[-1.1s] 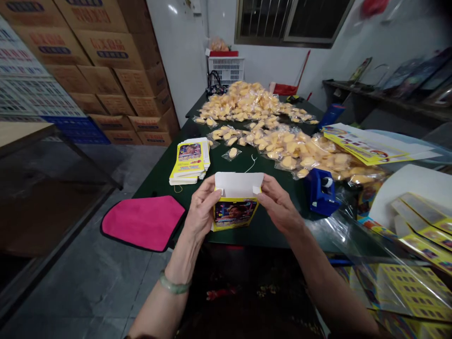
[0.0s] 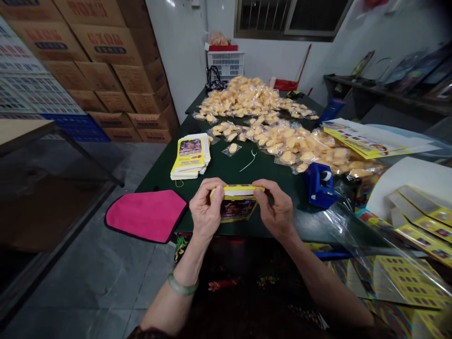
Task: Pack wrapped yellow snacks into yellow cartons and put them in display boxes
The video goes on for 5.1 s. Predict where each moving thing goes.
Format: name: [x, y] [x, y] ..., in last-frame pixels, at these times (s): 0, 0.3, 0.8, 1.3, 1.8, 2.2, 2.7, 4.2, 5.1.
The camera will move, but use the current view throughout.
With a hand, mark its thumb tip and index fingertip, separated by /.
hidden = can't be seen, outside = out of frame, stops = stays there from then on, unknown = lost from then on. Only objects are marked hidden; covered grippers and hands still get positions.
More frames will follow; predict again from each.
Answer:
yellow printed carton: [238, 202] [235, 202] [233, 200] [236, 199] [237, 190] [237, 191] [237, 190] [238, 190] [247, 189]
left hand: [221, 188]/[226, 188] [222, 188]/[225, 189] [230, 194]/[227, 192] [236, 198]/[227, 192] [236, 195]/[227, 189] [236, 194]/[228, 189] [235, 193]/[227, 189] [234, 195]/[244, 184] unknown
right hand: [258, 190]/[253, 186] [258, 195]/[249, 190] [256, 197]/[248, 190] [256, 203]/[254, 188] [332, 185]/[338, 192] [333, 179]/[331, 182] [322, 195]/[324, 203] [239, 188]/[252, 173] [267, 195]/[260, 198]

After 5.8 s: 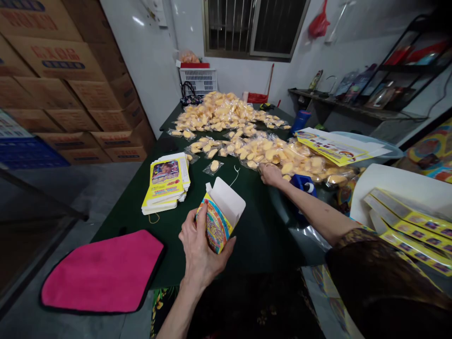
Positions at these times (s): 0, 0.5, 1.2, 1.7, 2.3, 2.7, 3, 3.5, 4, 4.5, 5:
yellow printed carton: [220, 217] [216, 224] [220, 225] [226, 224] [214, 217] [217, 218] [226, 221] [221, 227] [222, 221] [204, 243] [191, 248]
handful of wrapped yellow snacks: [267, 169] [256, 159] [236, 203] [244, 207] hidden hidden hidden hidden hidden hidden hidden
handful of wrapped yellow snacks: hidden hidden hidden hidden hidden [279, 169] [269, 150] [240, 209] [225, 209] hidden hidden
left hand: [229, 236]/[206, 204] [223, 242]/[205, 208] [228, 240]/[210, 210] [234, 240]/[220, 212] [227, 229]/[199, 205] [226, 232]/[202, 206] [231, 236]/[212, 207] [230, 243]/[211, 213] [232, 237]/[208, 213] [195, 226]/[183, 207] [172, 227]/[158, 223]
right hand: [260, 179]/[260, 169] [257, 162]/[258, 152] [243, 197]/[240, 192] [236, 190]/[232, 180] [266, 184]/[270, 165] [275, 173]/[272, 173] [275, 145]/[271, 140] [247, 197]/[239, 198] [225, 208]/[219, 182] [201, 230]/[196, 227] [200, 248]/[190, 231]

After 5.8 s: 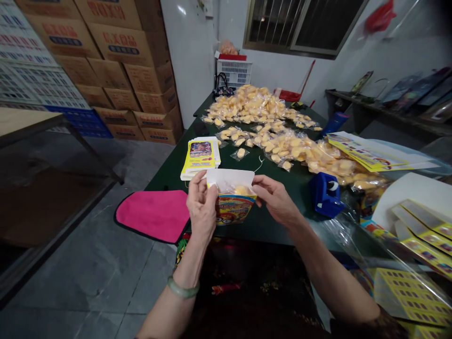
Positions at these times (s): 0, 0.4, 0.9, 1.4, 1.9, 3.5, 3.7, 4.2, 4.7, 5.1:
left hand: [216, 185]/[207, 174] [218, 188]/[217, 191] [224, 186]/[221, 182] [225, 199]/[229, 197] [230, 201]/[230, 194] [233, 197]/[232, 194] [232, 196]/[231, 195] [232, 197]/[224, 190] [230, 200]/[237, 189] [228, 189]/[227, 181]
right hand: [250, 187]/[246, 183] [252, 188]/[247, 190] [247, 192]/[246, 190] [252, 194]/[247, 193] [249, 202]/[246, 194] [327, 214]/[327, 220] [301, 216]/[298, 219] [242, 201]/[259, 172] [236, 194]/[247, 176] [226, 218]/[237, 200]

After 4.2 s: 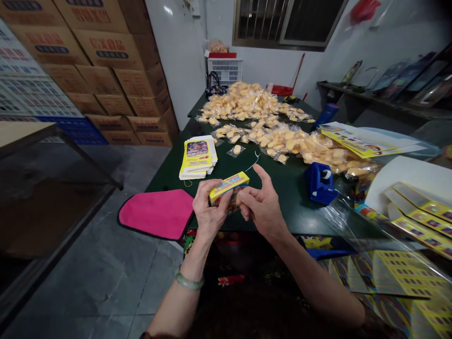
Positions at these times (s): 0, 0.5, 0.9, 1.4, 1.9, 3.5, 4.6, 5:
yellow printed carton: [230, 191] [230, 188] [228, 194] [342, 174] outside outside outside hidden
colorful display box with cartons: [413, 207] [413, 207] [413, 207] [413, 207] [413, 207] outside outside outside
left hand: [230, 191]/[221, 184] [228, 193]/[234, 182] [225, 184]/[224, 176] [252, 182]/[245, 176] [309, 193]/[308, 189] unknown
right hand: [239, 192]/[254, 166] [232, 187]/[243, 170] [226, 212]/[235, 195] [373, 197]/[389, 184] outside outside outside [434, 143]/[429, 149]

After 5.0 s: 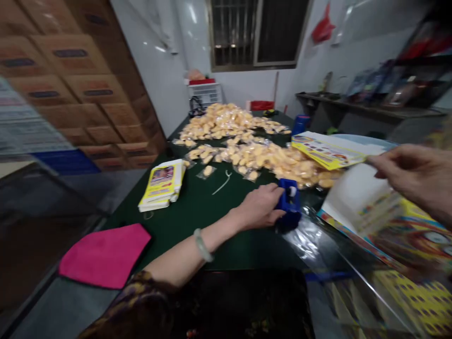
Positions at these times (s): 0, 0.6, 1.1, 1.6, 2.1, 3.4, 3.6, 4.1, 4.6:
yellow printed carton: [162, 180] [169, 184] [176, 182] [215, 199] [229, 201] [208, 221] [206, 224] [201, 231] [199, 236]
colorful display box with cartons: [385, 221] hidden hidden [309, 242] stops
left hand: [284, 213]/[284, 196] [173, 228]/[177, 194] [152, 197]/[141, 177] [201, 237]/[203, 223] [212, 246]/[215, 228] [193, 239]/[164, 203] [188, 242]/[170, 217] [165, 220]/[165, 206] [157, 229]/[160, 226]
right hand: [368, 163]/[368, 168] [158, 173]/[163, 167] [160, 176]/[167, 169] [196, 226]/[203, 232] [192, 232]/[206, 227] [211, 224]/[210, 203] [207, 228]/[204, 211] [201, 220]/[199, 207] [198, 226]/[197, 222]

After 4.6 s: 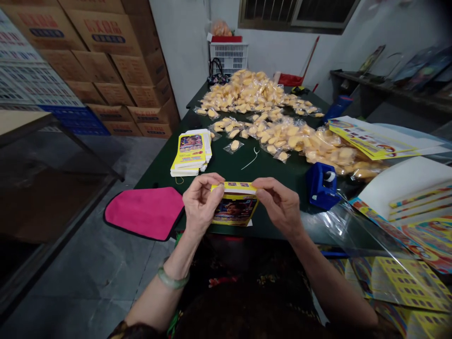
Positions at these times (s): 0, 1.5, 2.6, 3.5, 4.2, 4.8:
yellow printed carton: [234, 204] [236, 194] [235, 193] [239, 199] [232, 193] [255, 187]
left hand: [221, 189]/[219, 187] [234, 192]/[226, 186] [234, 191]/[226, 187] [240, 200]/[230, 193] [219, 191]/[226, 176] [242, 211]/[231, 183]
right hand: [258, 192]/[253, 189] [337, 185]/[338, 190] unknown

